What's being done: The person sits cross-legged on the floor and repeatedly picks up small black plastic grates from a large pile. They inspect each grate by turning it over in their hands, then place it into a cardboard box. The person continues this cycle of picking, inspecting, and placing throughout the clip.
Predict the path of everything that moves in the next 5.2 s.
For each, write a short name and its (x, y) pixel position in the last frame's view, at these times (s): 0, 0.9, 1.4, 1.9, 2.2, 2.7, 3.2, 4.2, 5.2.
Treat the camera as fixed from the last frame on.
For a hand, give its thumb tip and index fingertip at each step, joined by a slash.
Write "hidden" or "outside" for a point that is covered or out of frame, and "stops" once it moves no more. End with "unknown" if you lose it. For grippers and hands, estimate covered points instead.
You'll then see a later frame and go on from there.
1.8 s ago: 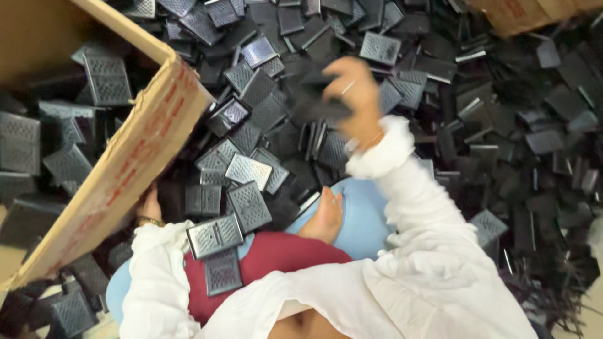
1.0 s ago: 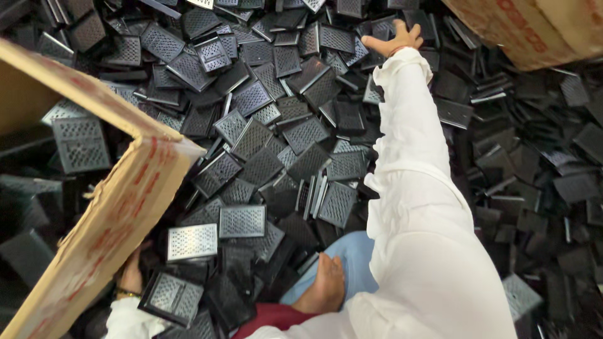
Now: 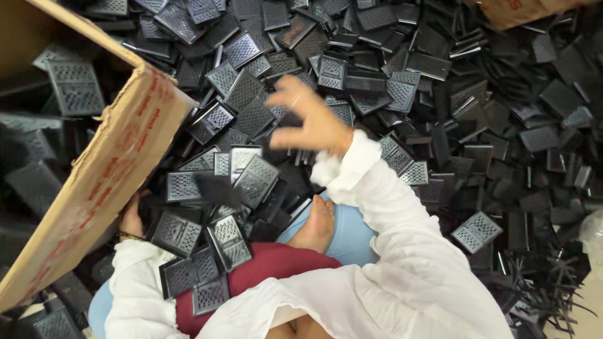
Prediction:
black plastic grate: hidden hidden hidden hidden outside (266, 150) (239, 165) (215, 216) (202, 238)
left hand: (133, 182)/(145, 177) (133, 181)/(141, 174) (329, 237)/(323, 226) (334, 238)/(328, 228) (340, 229)/(334, 219) (143, 173)/(137, 171) (185, 187)/(161, 173) (145, 223)/(167, 189) (170, 225)/(175, 206)
right hand: (291, 125)/(290, 87) (330, 67)/(341, 39) unknown

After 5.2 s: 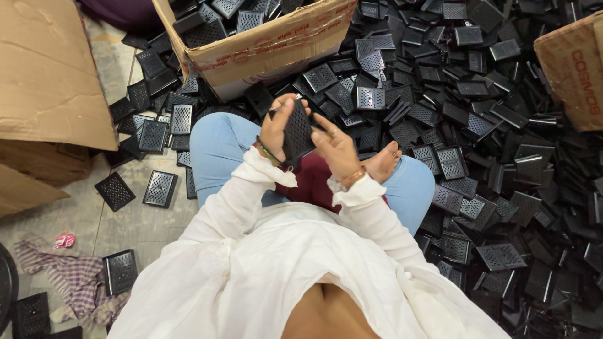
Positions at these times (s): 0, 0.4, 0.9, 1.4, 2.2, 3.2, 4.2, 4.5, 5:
black plastic grate: hidden (261, 99) (261, 99) (261, 101) (294, 151) (305, 127) hidden hidden hidden
black plastic grate: hidden hidden hidden hidden hidden hidden hidden (292, 121) (273, 136)
left hand: (290, 104)/(296, 99) (307, 140)/(300, 122) (242, 117)/(237, 112) (270, 109)/(262, 94) (279, 109)/(311, 130) (290, 113)/(305, 106) unknown
right hand: (309, 142)/(304, 125) (324, 138)/(326, 123) (305, 96)/(298, 81) (283, 105)/(281, 104) (319, 123)/(318, 114) (297, 148)/(308, 125) (314, 123)/(319, 114) (313, 129)/(315, 127) (345, 144)/(350, 133)

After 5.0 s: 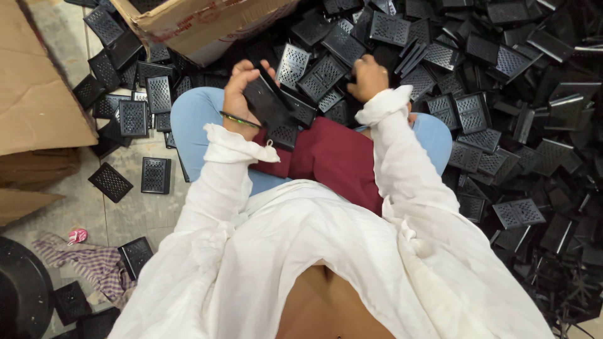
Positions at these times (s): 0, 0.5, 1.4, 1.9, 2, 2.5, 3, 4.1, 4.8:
black plastic grate: (358, 75) (318, 84) (294, 89) (301, 75) (299, 72) hidden hidden hidden hidden
black plastic grate: hidden hidden hidden hidden hidden (382, 60) (381, 61) (311, 78) (303, 93)
left hand: (254, 74)/(246, 62) (305, 81)/(310, 80) (300, 77)/(295, 57) (310, 100)/(298, 78) (308, 93)/(300, 77) (287, 33)/(295, 51) (263, 72)/(269, 54) (305, 70)/(307, 68) (263, 59)/(303, 54)
right hand: (349, 96)/(355, 82) (339, 88)/(347, 75) (293, 119)/(304, 86) (325, 98)/(321, 85) (328, 97)/(328, 83) (348, 99)/(353, 95) (358, 83)/(372, 72) (328, 75)/(336, 62) (296, 117)/(308, 85)

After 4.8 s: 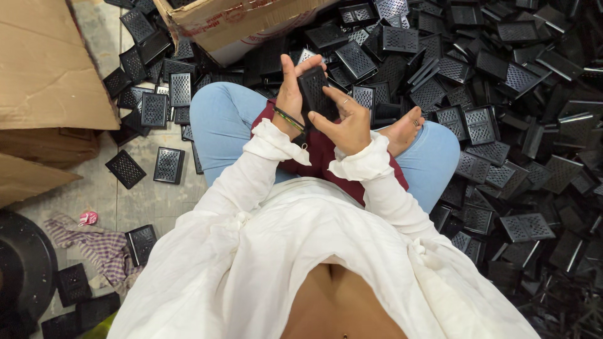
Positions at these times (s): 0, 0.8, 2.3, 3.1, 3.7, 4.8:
black plastic grate: hidden hidden (316, 93) (320, 79) (318, 78) hidden
left hand: (282, 61)/(320, 60) (324, 93)/(318, 71) (294, 67)/(316, 66) (280, 49)/(321, 48) (287, 52)/(322, 49) (302, 2)/outside
right hand: (309, 117)/(322, 88) (346, 97)/(343, 87) (330, 97)/(328, 83) (318, 90)/(333, 65) (311, 100)/(323, 72) (344, 74)/(352, 68)

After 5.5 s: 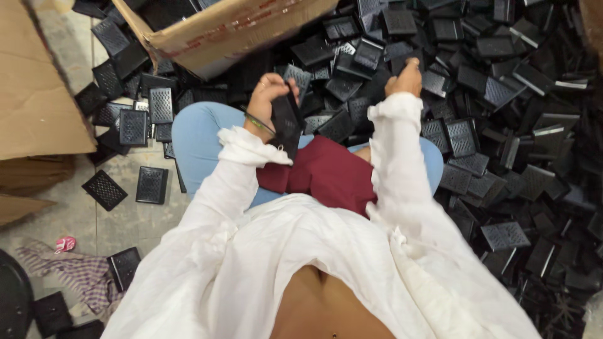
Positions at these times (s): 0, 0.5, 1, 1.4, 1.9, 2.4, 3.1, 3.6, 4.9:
black plastic grate: (403, 66) (316, 80) (299, 99) (301, 95) (291, 102) hidden hidden hidden hidden
black plastic grate: hidden hidden hidden hidden hidden hidden hidden (337, 101) (309, 102)
left hand: (284, 86)/(281, 76) (311, 82)/(312, 87) (257, 57)/(302, 58) (307, 86)/(306, 64) (294, 75)/(298, 52) (276, 42)/(271, 31) (298, 89)/(285, 68) (288, 68)/(274, 35) (270, 68)/(310, 67)
right hand: (390, 77)/(409, 56) (319, 101)/(343, 72) (296, 123)/(304, 94) (296, 126)/(310, 95) (324, 108)/(312, 105) (353, 111)/(371, 91) (346, 117)/(352, 98) (341, 133)/(331, 110) (303, 120)/(315, 94)

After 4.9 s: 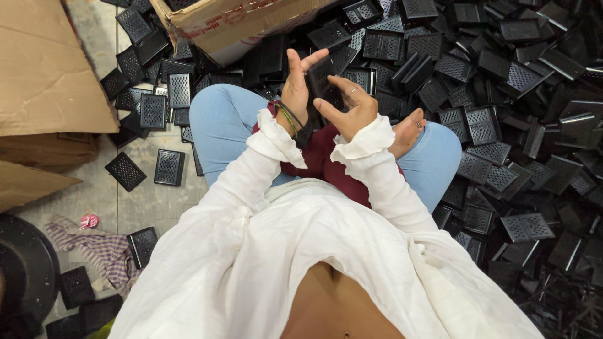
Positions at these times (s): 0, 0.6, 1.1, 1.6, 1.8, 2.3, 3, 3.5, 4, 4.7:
black plastic grate: (324, 87) (317, 83) (325, 69) hidden hidden hidden hidden hidden hidden hidden
black plastic grate: hidden hidden hidden (336, 62) (339, 68) (347, 86) (318, 65) (329, 63) (323, 71) (320, 75)
black plastic grate: hidden hidden hidden hidden hidden (329, 40) (304, 65) hidden hidden hidden
left hand: (285, 52)/(325, 51) (325, 70)/(321, 50) (333, 81)/(321, 63) unknown
right hand: (318, 104)/(330, 77) (314, 109)/(325, 79) (346, 86)/(341, 76) (341, 65)/(351, 81) (343, 68)/(348, 69) (340, 100)/(364, 83) (312, 86)/(324, 61) (318, 80)/(343, 50) (314, 89)/(335, 57) (315, 92)/(325, 69)

